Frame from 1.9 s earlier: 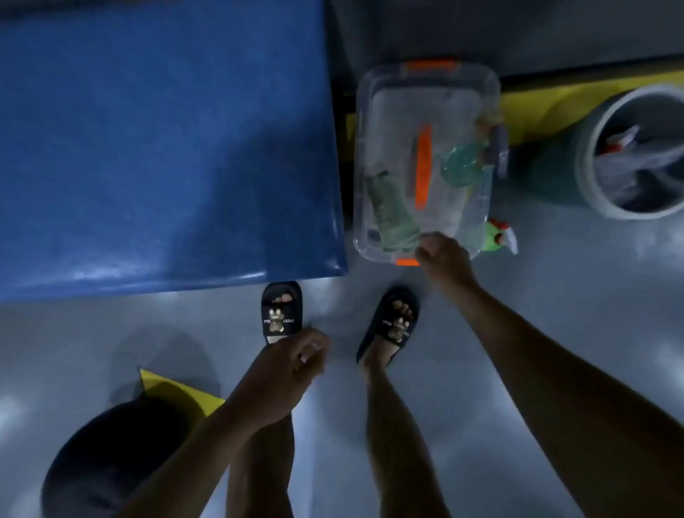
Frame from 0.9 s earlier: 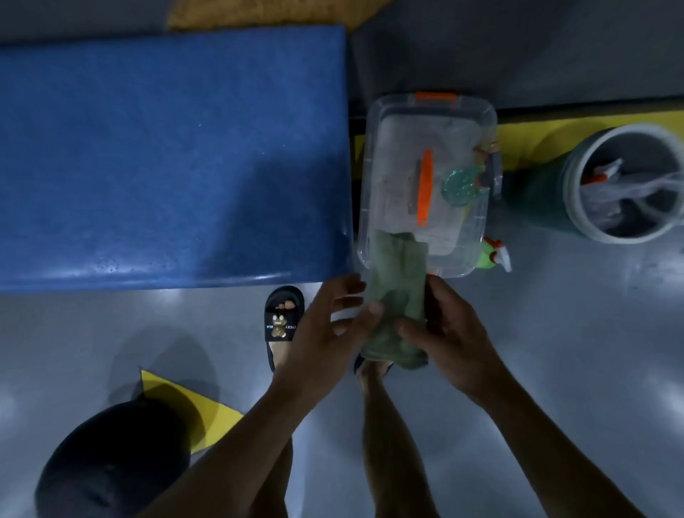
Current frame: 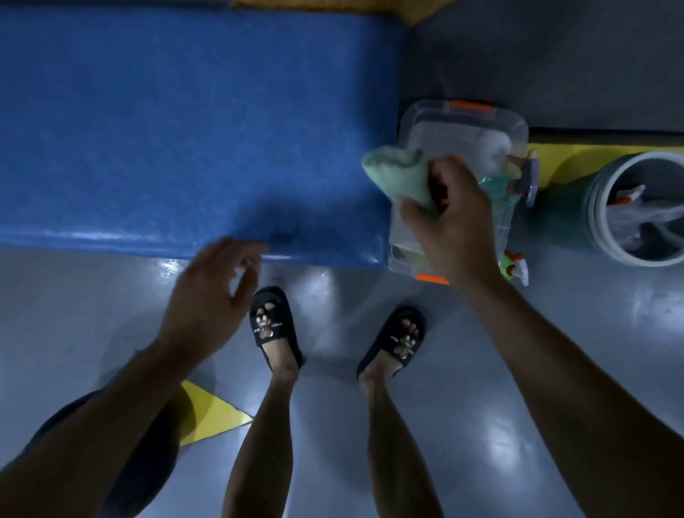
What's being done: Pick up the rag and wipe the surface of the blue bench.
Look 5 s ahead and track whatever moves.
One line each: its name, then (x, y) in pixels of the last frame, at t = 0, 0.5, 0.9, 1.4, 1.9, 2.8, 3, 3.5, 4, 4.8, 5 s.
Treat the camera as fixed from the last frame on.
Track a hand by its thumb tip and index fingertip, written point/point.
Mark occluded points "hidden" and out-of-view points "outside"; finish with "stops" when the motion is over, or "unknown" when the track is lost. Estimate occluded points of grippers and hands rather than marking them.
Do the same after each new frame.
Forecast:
light green rag: (404, 179) (338, 228) (337, 172) (343, 169) (334, 214) (341, 177) (291, 230) (265, 214) (381, 206) (302, 190) (336, 180)
left hand: (254, 263)/(264, 249) (200, 215)/(198, 177) (202, 217)/(199, 173) (205, 217)/(203, 174) (205, 217)/(205, 174) (208, 216)/(207, 173) (208, 217)/(207, 172) (206, 218)/(206, 175) (207, 219)/(205, 175) (148, 169)/(150, 129) (149, 173)/(151, 132)
right hand: (406, 199)/(421, 187) (329, 251)/(336, 224) (311, 198)/(329, 154) (326, 191)/(353, 153) (326, 239)/(339, 199) (337, 196)/(360, 162) (286, 251)/(283, 211) (258, 231)/(270, 194) (373, 221)/(406, 216) (301, 213)/(321, 179) (344, 197)/(374, 164)

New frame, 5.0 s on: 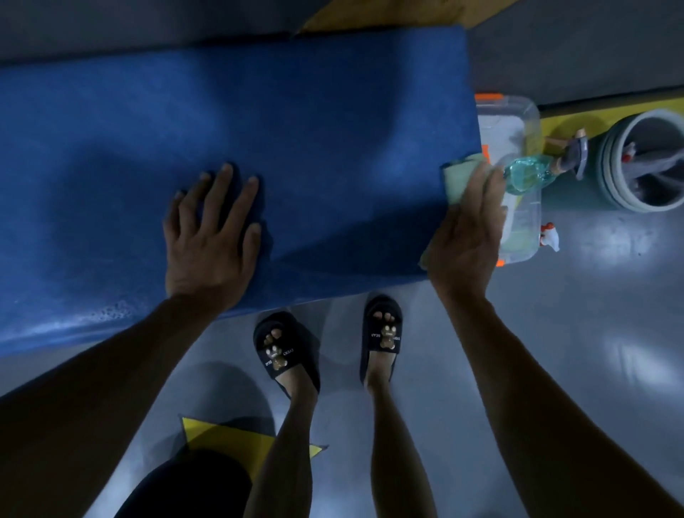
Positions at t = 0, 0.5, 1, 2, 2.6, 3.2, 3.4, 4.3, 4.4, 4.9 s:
light green rag: (462, 192) (444, 186) (403, 160) (341, 128) (389, 74) (433, 31) (373, 62) (443, 31) (393, 66) (403, 55)
right hand: (460, 207)/(486, 169) (459, 210)/(453, 176) (431, 184)/(418, 135) (362, 146)/(342, 101) (401, 96)/(401, 52) (430, 56)/(450, 19) (399, 88)/(381, 41) (436, 53)/(453, 20) (383, 90)/(393, 45) (389, 68)/(403, 35)

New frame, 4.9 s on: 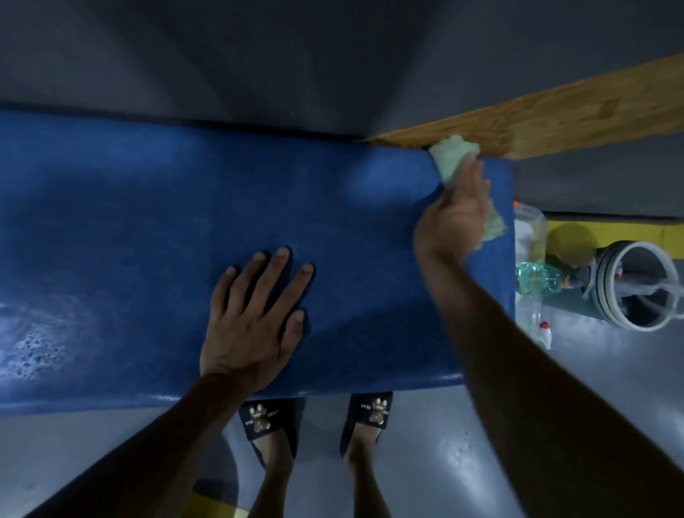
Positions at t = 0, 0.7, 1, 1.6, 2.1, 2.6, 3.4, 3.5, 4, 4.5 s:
light green rag: (463, 182) (383, 175) (345, 195) (433, 246) (403, 250) (335, 261) (343, 293) (399, 290) (367, 336) (248, 362)
left hand: (297, 310)/(298, 265) (296, 311)/(299, 266) (296, 310)/(299, 266) (298, 308)/(299, 264) (298, 309)/(299, 265) (296, 310)/(299, 273) (131, 323)/(137, 278) stops
right hand: (450, 190)/(464, 164) (373, 182)/(384, 155) (384, 220)/(350, 178) (457, 267)/(439, 233) (429, 268)/(408, 235) (344, 296)/(327, 254) (362, 326)/(350, 283) (391, 323)/(412, 287) (372, 376)/(385, 334) (286, 381)/(262, 346)

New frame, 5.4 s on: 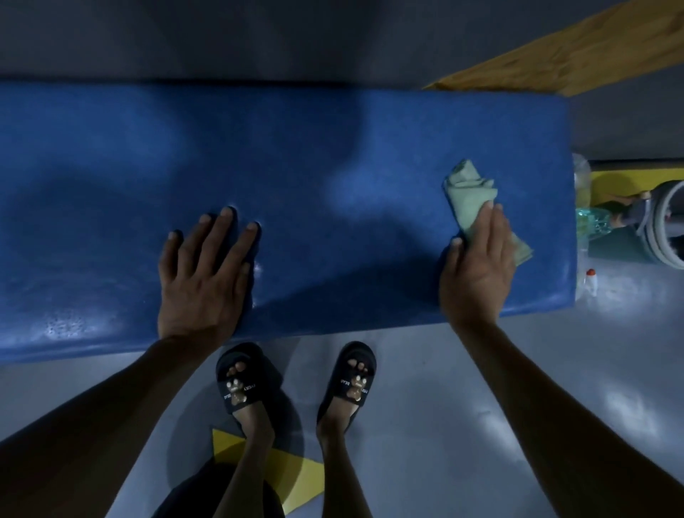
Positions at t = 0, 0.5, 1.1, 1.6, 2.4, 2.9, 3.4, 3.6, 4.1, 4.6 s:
light green rag: (479, 209) (375, 205) (348, 160) (402, 138) (362, 122) (425, 104) (184, 117) (349, 109) (194, 120) (343, 107)
left hand: (244, 266)/(244, 222) (242, 263)/(244, 224) (242, 266)/(244, 224) (241, 267)/(242, 224) (243, 264)/(244, 223) (178, 245)/(161, 188) (160, 253)/(128, 186) (162, 252)/(129, 185) stops
right hand: (463, 237)/(491, 209) (357, 225)/(373, 186) (337, 187)/(351, 139) (380, 143)/(400, 114) (328, 111)/(344, 88) (434, 125)/(441, 96) (197, 160)/(167, 96) (365, 129)/(359, 81) (207, 161)/(175, 102) (334, 133)/(347, 92)

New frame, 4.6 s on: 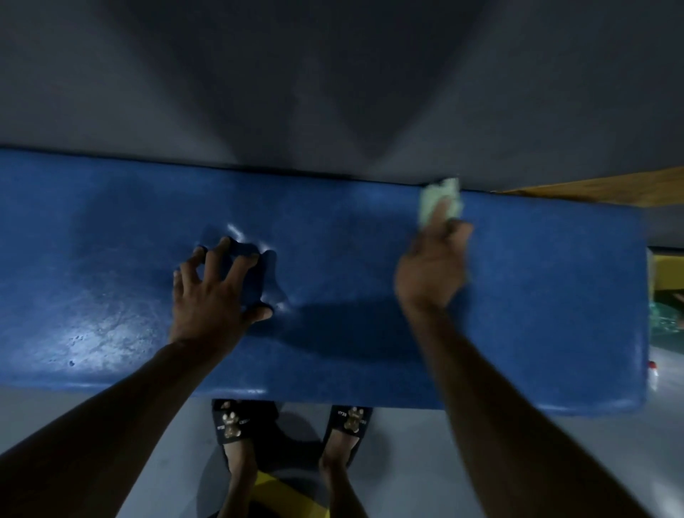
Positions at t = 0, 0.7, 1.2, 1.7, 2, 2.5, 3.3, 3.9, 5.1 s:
light green rag: (439, 211) (402, 262) (450, 315) (428, 352) (335, 342) (439, 328) (419, 334) (387, 327) (167, 341)
left hand: (269, 315)/(251, 258) (268, 312)/(250, 256) (268, 312)/(249, 253) (268, 315)/(246, 259) (268, 316)/(247, 262) (268, 313)/(250, 256) (194, 321)/(193, 270) (117, 351)/(115, 285) (118, 352)/(113, 283)
right hand: (428, 232)/(445, 200) (379, 297)/(410, 254) (429, 344)/(466, 310) (436, 389)/(442, 350) (323, 380)/(341, 336) (431, 351)/(460, 322) (397, 353)/(432, 324) (379, 360)/(409, 320) (182, 379)/(174, 331)

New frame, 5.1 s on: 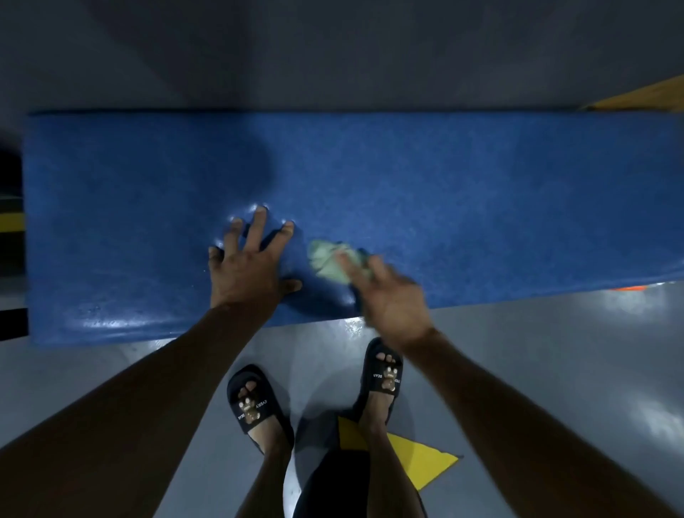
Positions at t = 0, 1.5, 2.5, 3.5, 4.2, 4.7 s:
light green rag: (342, 265) (444, 164) (389, 122) (341, 133) (292, 129) (266, 119)
left hand: (298, 282)/(287, 220) (296, 260)/(279, 170) (293, 273)/(275, 186) (292, 266)/(273, 178) (290, 254)/(272, 171) (179, 246)/(168, 157)
right hand: (361, 296)/(348, 254) (455, 198)/(454, 150) (383, 138)/(394, 109) (363, 161)/(347, 117) (289, 136)/(287, 99) (253, 148)/(273, 102)

